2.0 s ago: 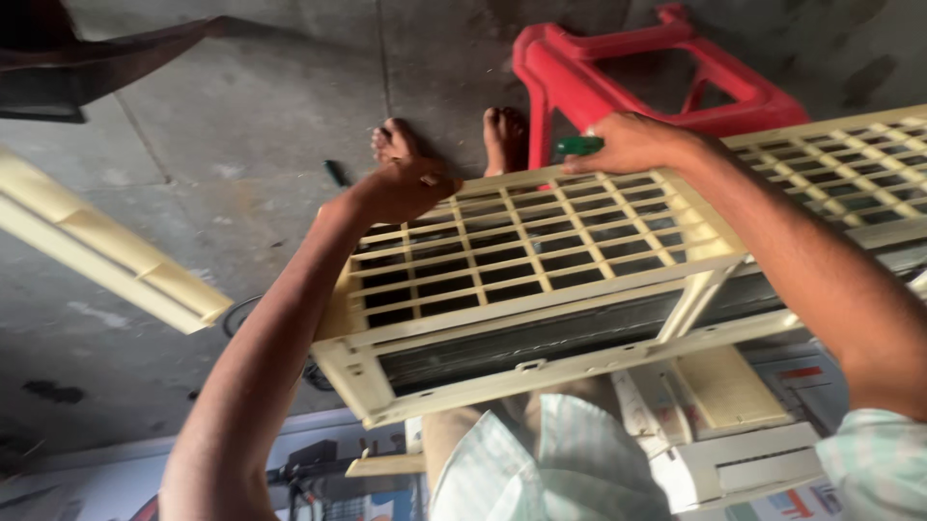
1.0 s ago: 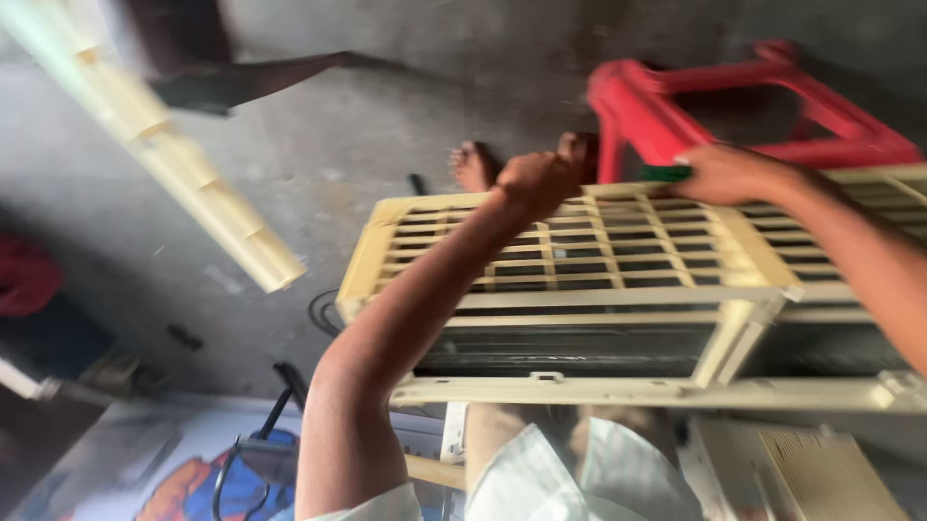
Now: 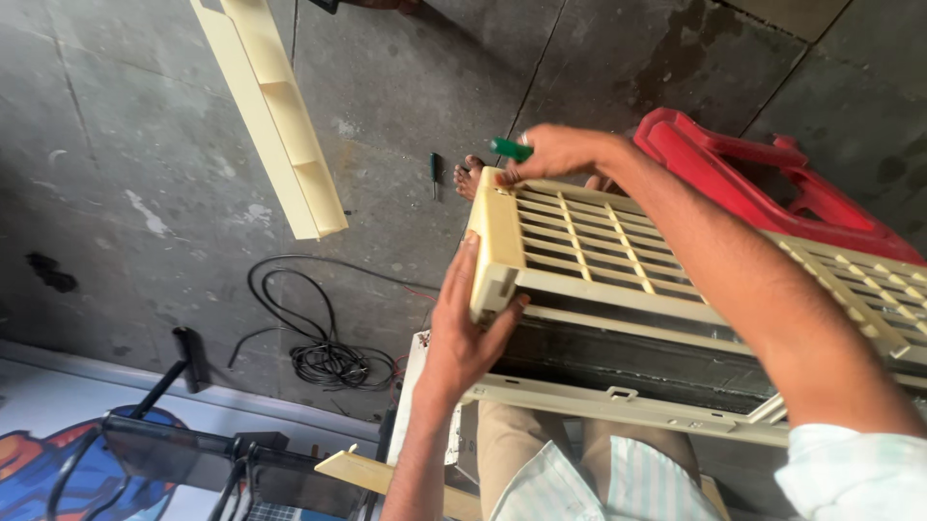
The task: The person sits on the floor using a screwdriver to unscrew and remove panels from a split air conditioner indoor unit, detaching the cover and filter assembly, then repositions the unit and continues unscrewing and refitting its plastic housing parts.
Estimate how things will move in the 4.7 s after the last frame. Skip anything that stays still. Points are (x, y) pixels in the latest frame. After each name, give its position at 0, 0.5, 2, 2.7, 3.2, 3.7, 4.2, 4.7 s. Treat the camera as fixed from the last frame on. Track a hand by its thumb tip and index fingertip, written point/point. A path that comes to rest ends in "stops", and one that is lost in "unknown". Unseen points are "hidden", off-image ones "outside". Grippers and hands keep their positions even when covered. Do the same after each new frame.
cream split air conditioner indoor unit: (724, 318) (683, 304) (664, 317) (627, 283) (656, 301) (665, 303) (660, 298) (694, 353)
green-handled screwdriver: (514, 151) (525, 163) (544, 149) (433, 410) (432, 346) (457, 332) (470, 330) (525, 495)
left hand: (517, 301)/(472, 236) (528, 312)/(488, 235) (539, 327)/(486, 253) (445, 294)/(486, 272) (442, 272)/(469, 242) (436, 277)/(467, 246) (433, 280)/(465, 244) (501, 320)/(521, 292)
right hand: (498, 185)/(523, 181) (520, 201)/(546, 200) (537, 194)/(549, 173) (416, 389)/(430, 390) (415, 333)/(427, 335) (440, 318)/(449, 329) (450, 307)/(464, 327) (506, 455)/(526, 467)

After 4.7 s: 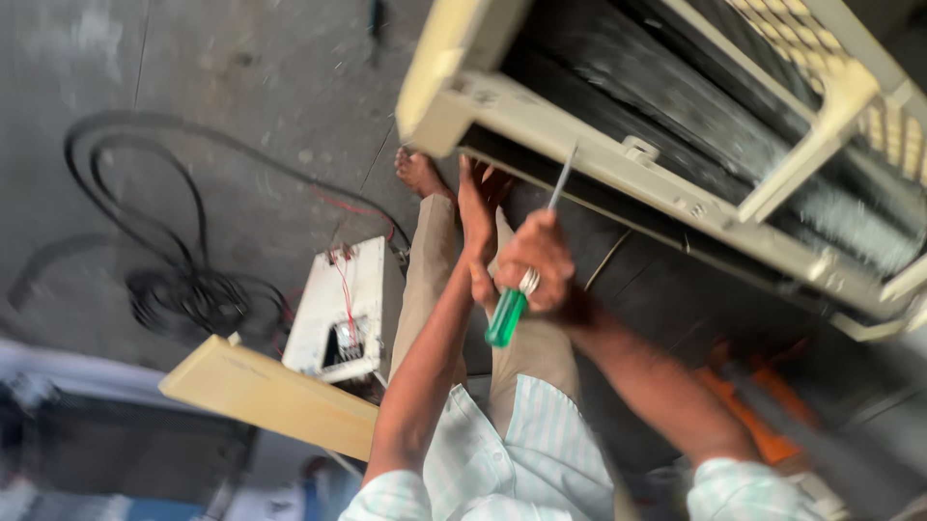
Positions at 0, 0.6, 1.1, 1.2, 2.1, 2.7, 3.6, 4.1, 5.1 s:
cream split air conditioner indoor unit: (710, 123) (710, 123) (720, 127) (730, 112) (804, 101) (818, 108) (803, 137) (828, 133) (783, 158)
green-handled screwdriver: (511, 308) (590, 348) (586, 294) (605, 271) (624, 189) (618, 192) (601, 201) (645, 281) (711, 265)
left hand: (463, 157)/(483, 142) (593, 261)/(604, 234) (628, 212)/(633, 201) (627, 210)/(631, 197) (634, 194)/(652, 176) (661, 198)/(657, 182) (676, 221)/(687, 210) (700, 206)/(709, 192) (640, 223)/(637, 221)
right hand: (489, 260)/(514, 275) (581, 319)/(586, 346) (592, 283)/(576, 289) (622, 259)/(614, 245) (662, 187)/(625, 173) (659, 196)/(631, 169) (628, 205)/(604, 184) (666, 282)/(648, 270) (725, 253)/(721, 247)

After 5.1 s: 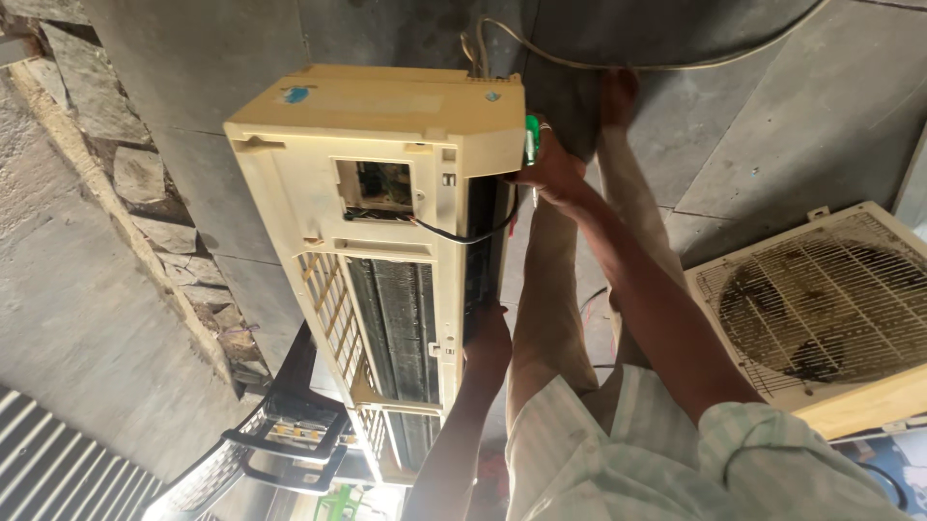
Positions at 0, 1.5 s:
cream split air conditioner indoor unit: (391, 260) (414, 264)
green-handled screwdriver: (533, 145) (531, 72)
left hand: (497, 316)/(499, 305) (524, 262)/(517, 258)
right hand: (503, 177)/(507, 122) (571, 145)/(522, 80)

